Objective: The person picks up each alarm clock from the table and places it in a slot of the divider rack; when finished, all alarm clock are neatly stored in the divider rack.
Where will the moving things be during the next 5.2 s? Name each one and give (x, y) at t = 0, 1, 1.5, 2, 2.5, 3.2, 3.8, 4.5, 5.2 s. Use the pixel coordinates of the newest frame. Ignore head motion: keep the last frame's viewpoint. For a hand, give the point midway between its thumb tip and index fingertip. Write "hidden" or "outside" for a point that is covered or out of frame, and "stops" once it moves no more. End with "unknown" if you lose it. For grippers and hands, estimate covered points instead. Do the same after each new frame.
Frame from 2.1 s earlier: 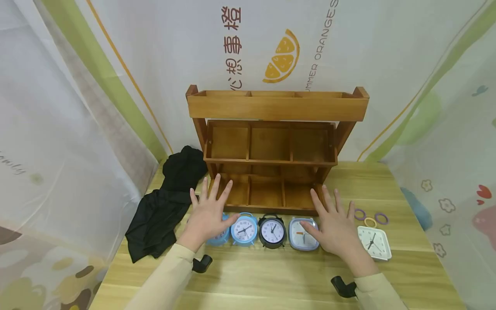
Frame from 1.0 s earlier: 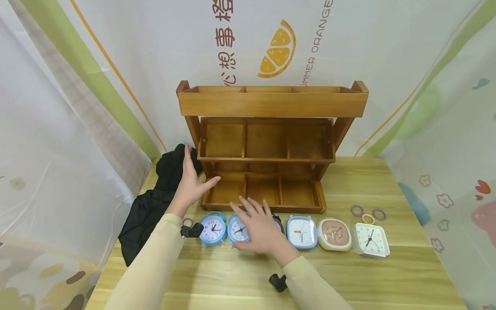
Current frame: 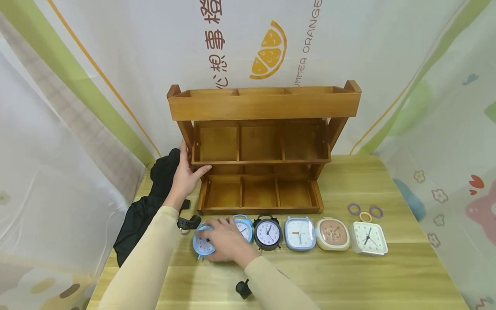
round blue alarm clock: (205, 241) (228, 200) (226, 191) (221, 196) stops
round blue alarm clock: (242, 230) (242, 230) (242, 230) (242, 230) (242, 230) (236, 233) (236, 236) (245, 223) (261, 191)
right hand: (198, 248) (221, 204) (220, 196) (218, 199) (220, 200) (230, 237) (231, 239) (240, 226) (257, 193)

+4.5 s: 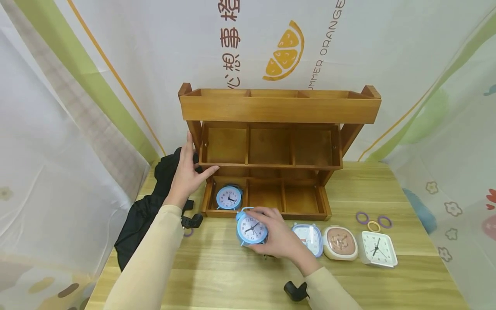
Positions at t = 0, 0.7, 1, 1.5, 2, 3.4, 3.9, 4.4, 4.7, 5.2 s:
round blue alarm clock: (252, 228) (269, 196) stops
round black alarm clock: (274, 237) (274, 237) (274, 237) (274, 237) (274, 237) (274, 237) (296, 209) (304, 196) (303, 194) (303, 198)
right hand: (247, 231) (265, 197) (263, 196) (263, 200) (264, 205) (266, 240) (289, 211) (298, 197) (297, 195) (298, 201)

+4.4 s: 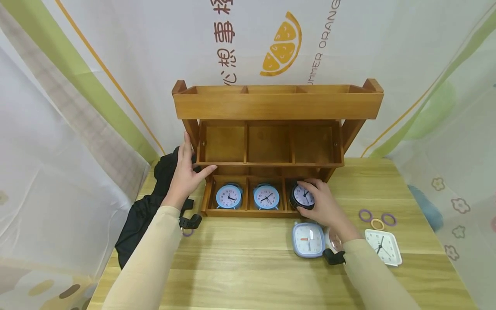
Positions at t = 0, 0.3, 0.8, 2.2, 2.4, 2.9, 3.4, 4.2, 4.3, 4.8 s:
square light blue alarm clock: (308, 240) (308, 240) (308, 240) (308, 240) (310, 243) (310, 243) (286, 215) (226, 148) (223, 147) (219, 146)
right hand: (299, 196) (298, 194) (299, 200) (304, 227) (302, 242) (300, 245) (278, 217) (217, 149) (215, 147) (212, 149)

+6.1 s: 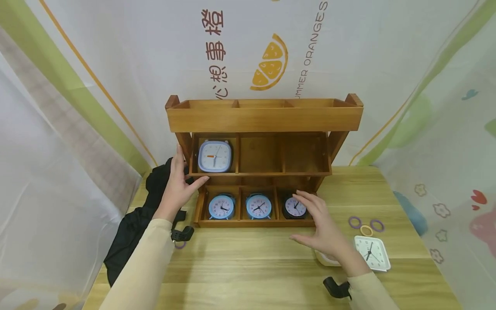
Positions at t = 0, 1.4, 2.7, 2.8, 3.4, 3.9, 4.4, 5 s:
cream and brown alarm clock: (327, 254) (323, 250) (257, 155) stops
right hand: (291, 217) (318, 254) (252, 159) (252, 160) (251, 161) (273, 173) (337, 219) (362, 254)

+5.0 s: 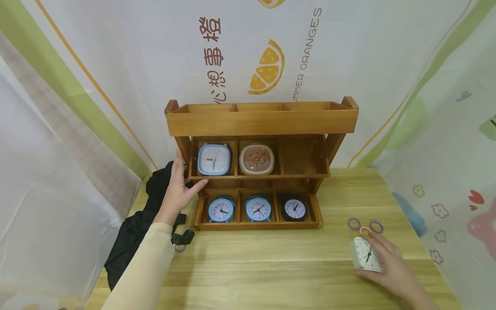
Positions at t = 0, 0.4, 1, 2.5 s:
square white alarm clock: (368, 255) (364, 249) (335, 199) (296, 157)
right hand: (361, 255) (357, 250) (325, 203) (290, 168)

